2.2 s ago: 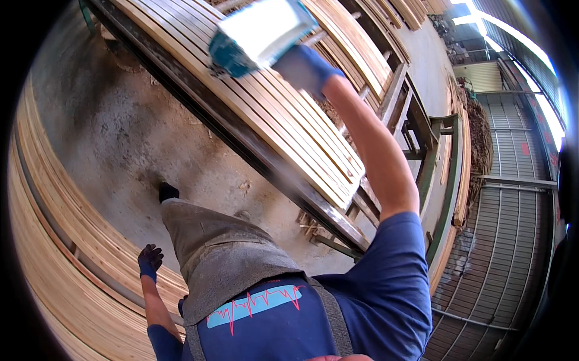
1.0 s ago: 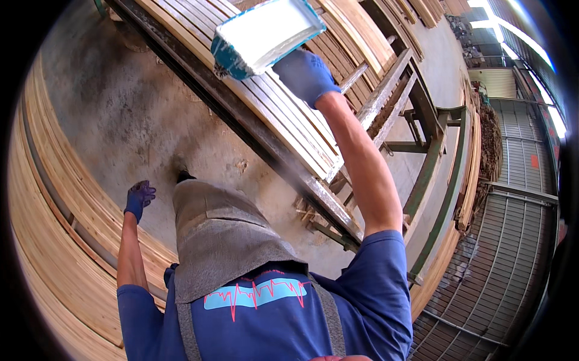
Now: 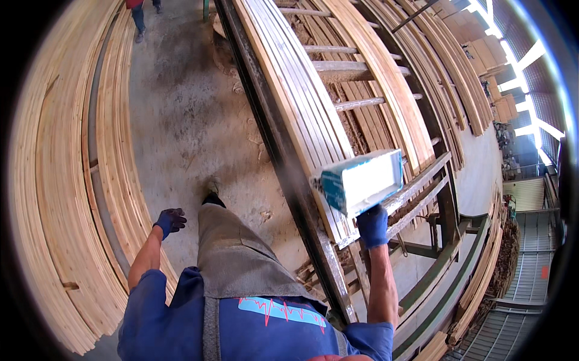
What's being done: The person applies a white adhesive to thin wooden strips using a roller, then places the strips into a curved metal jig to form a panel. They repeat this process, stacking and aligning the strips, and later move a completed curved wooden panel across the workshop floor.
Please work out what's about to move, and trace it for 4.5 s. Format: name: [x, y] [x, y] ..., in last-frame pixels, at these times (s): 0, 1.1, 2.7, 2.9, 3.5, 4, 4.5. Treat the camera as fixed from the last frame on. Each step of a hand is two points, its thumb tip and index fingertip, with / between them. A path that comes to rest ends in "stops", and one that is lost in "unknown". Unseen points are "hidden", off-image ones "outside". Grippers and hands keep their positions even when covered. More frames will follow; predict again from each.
teal glue roller applicator: [360, 182] [275, 9] outside outside outside outside outside
left hand: [179, 213]/[182, 217] [190, 74]/[192, 78] [149, 2]/[150, 3] outside outside outside outside
right hand: [362, 214]/[363, 214] [271, 21]/[272, 26] outside outside outside outside outside

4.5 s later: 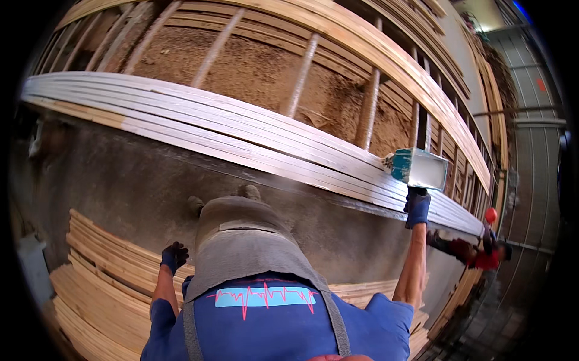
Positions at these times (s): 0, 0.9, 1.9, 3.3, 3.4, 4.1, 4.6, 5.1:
teal glue roller applicator: [418, 169] [118, 73] [36, 97] hidden hidden [30, 131] stops
left hand: [175, 242]/[182, 246] [151, 266]/[159, 265] [92, 227]/[98, 226] [50, 216]/[55, 213] [54, 220]/[58, 217] [47, 207]/[51, 205] [37, 186]/[40, 185] unknown
right hand: [410, 184]/[410, 191] [191, 73]/[199, 77] [61, 88]/[67, 81] [30, 125]/[31, 124] [35, 124]/[36, 124] [39, 130]/[42, 125] [32, 138]/[33, 135] unknown

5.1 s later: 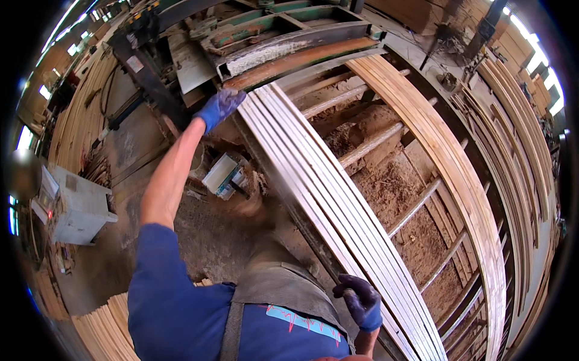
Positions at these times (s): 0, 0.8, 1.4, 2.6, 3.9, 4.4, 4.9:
bunch of long glued wooden strips: [355, 208] [395, 259] [411, 245] [400, 180] [381, 185] [463, 236] [463, 236]
left hand: [241, 97]/[239, 98] [293, 63]/[289, 75] [298, 62]/[303, 67] [334, 67]/[333, 68] [301, 79]/[297, 74] [204, 114]/[206, 108] [149, 254]/[152, 252]
right hand: [347, 292]/[345, 280] [378, 253]/[381, 246] [371, 204]/[370, 216] [418, 185]/[413, 185] [393, 203]/[386, 202] [399, 202]/[395, 201] [396, 174]/[389, 172]

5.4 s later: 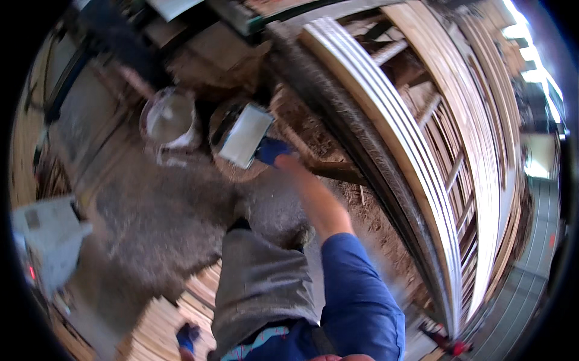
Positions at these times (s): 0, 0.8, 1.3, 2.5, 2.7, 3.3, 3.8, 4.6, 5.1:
teal glue roller applicator: [246, 135] [447, 286] [469, 305] [465, 321] [464, 323] [462, 328] [460, 328] [465, 324] [455, 319]
left hand: [188, 310]/[190, 311] [273, 218]/[274, 225] [340, 257]/[339, 263] [394, 300]/[391, 301] [394, 310]/[391, 311] [392, 327]/[390, 327] [408, 326]/[407, 327] [386, 340]/[384, 339] [352, 350]/[353, 347]
right hand: [259, 148]/[262, 144] [434, 289]/[433, 281] [457, 303]/[456, 303] [457, 321]/[457, 320] [457, 323]/[456, 322] [456, 328]/[455, 329] [454, 330]/[454, 329] [462, 319]/[462, 316] [452, 309]/[451, 308]

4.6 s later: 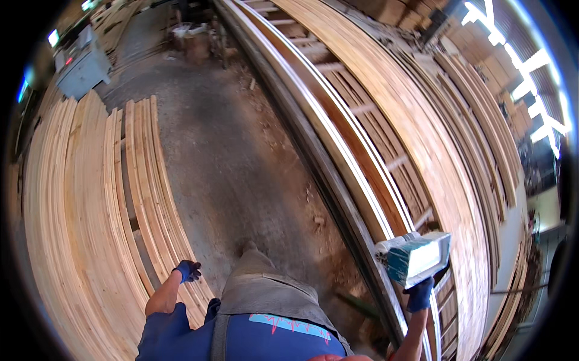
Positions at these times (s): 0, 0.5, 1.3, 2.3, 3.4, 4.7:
teal glue roller applicator: [416, 258] [261, 63] [202, 26] [201, 31] [189, 25] [189, 25]
bunch of long glued wooden strips: [348, 149] [348, 149] [348, 149] [348, 149] [229, 4] [265, 10]
left hand: [199, 264]/[200, 269] [140, 196]/[144, 200] [124, 90]/[127, 93] [142, 70]/[144, 74] [209, 2]/outside outside
right hand: [413, 274]/[411, 272] [274, 86]/[275, 90] [205, 37]/[207, 38] [202, 39]/[203, 41] [229, 16]/[226, 20] [261, 8]/[261, 11]

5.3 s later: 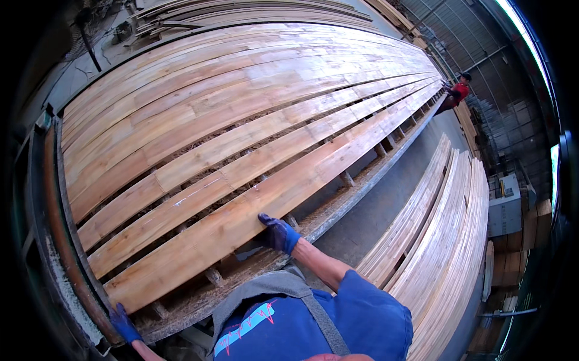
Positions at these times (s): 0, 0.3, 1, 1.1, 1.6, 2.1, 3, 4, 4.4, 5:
bunch of long glued wooden strips: [271, 171] [186, 227] [190, 233] [193, 251] outside stops
left hand: [117, 304]/[110, 301] [106, 289]/[98, 288] [137, 297]/[111, 296] [140, 293]/[123, 292] [232, 328]/[228, 324] [282, 328]/[285, 323] [274, 329]/[270, 325] [302, 329]/[300, 321] [296, 333]/[294, 327] [307, 324]/[303, 320]
right hand: [262, 213]/[253, 215] [259, 197]/[248, 200] [259, 200]/[253, 206] [259, 199]/[252, 206] [252, 247]/[244, 245] [219, 224]/[216, 217] [216, 209]/[213, 203] [217, 305]/[200, 303] [232, 314]/[212, 306] [238, 315]/[220, 315]

